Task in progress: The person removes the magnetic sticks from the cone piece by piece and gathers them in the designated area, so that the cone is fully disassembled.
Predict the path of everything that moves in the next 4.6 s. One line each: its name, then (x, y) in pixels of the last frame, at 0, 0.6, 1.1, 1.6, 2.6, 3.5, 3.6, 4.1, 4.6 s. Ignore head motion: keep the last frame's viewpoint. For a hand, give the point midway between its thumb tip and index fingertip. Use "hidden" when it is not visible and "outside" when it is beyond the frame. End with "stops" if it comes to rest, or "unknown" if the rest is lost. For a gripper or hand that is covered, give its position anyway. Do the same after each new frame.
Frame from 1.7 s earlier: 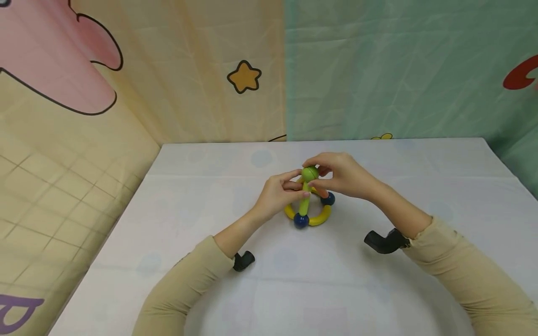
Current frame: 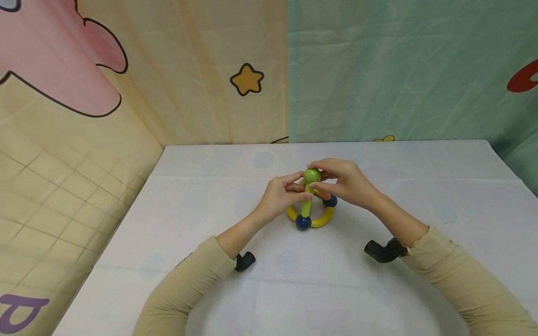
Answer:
green magnetic ball: (312, 176) (312, 171) (319, 168) (333, 164) (366, 167) (365, 162) stops
left hand: (306, 184) (308, 191) (309, 191) (308, 192) stops
right hand: (308, 180) (309, 175) (315, 169) (330, 165) (363, 166) (362, 161) stops

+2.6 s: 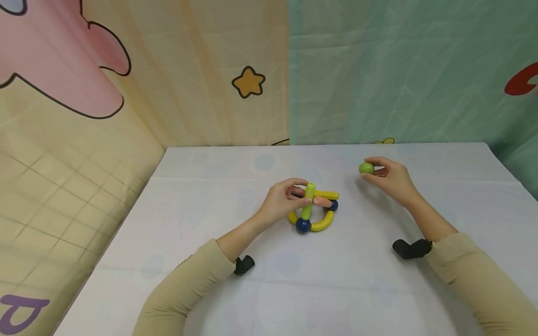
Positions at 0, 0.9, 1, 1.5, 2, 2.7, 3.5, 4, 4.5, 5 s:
left hand: (308, 194) (309, 194) (309, 195) (308, 196) (308, 196) (296, 205) (294, 195) stops
right hand: (363, 168) (362, 162) (361, 162) (360, 162) (360, 162) (365, 162) (337, 202) (327, 206) (323, 206) (327, 206)

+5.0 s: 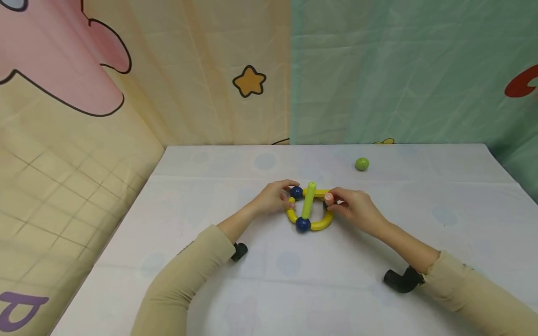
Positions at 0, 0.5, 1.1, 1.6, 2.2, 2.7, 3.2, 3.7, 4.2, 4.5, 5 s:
orange magnetic stick: (329, 199) (341, 198) (349, 191) (353, 185) (377, 169) (387, 166) (383, 162) (380, 162) (377, 164) stops
right hand: (327, 206) (336, 207) (339, 201) (343, 193) (371, 176) (385, 170) (381, 166) (380, 166) stops

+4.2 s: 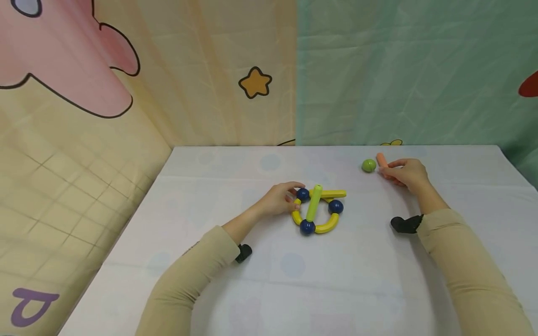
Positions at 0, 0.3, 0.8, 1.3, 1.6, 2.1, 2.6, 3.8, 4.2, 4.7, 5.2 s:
left hand: (302, 198) (302, 197) (302, 197) (302, 200) (302, 210) (304, 222) stops
right hand: (384, 168) (386, 168) (384, 170) (354, 188) (337, 198) (320, 202) (313, 205) (313, 203) (314, 205) (316, 203) (319, 200)

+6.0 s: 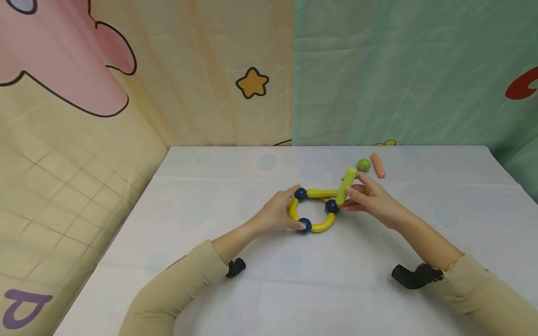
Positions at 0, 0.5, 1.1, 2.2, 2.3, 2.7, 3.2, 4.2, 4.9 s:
lime green magnetic stick: (346, 186) (359, 178) (389, 172) (397, 168) (397, 168) (394, 164) (390, 162) (385, 163) (385, 163)
left hand: (301, 206) (297, 197) (297, 196) (297, 196) (297, 196) (297, 196) (297, 196) (300, 194) (301, 193)
right hand: (343, 184) (355, 178) (387, 171) (397, 169) (397, 168) (395, 165) (391, 163) (365, 172) (327, 193)

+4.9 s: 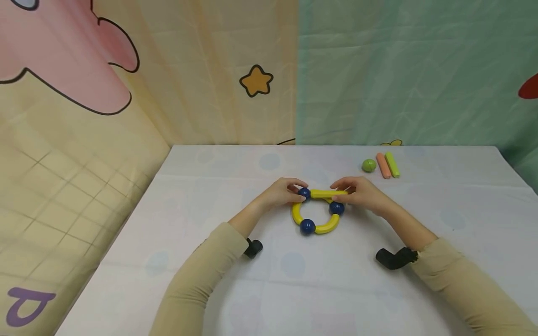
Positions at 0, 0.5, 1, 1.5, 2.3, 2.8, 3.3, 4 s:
straight yellow magnetic stick: (329, 194) (329, 194) (329, 195) (329, 195) (332, 192) (342, 190) (352, 183) (366, 177)
right hand: (331, 194) (323, 195) (320, 197) (320, 196) (326, 193) (335, 187) (347, 176) (362, 169)

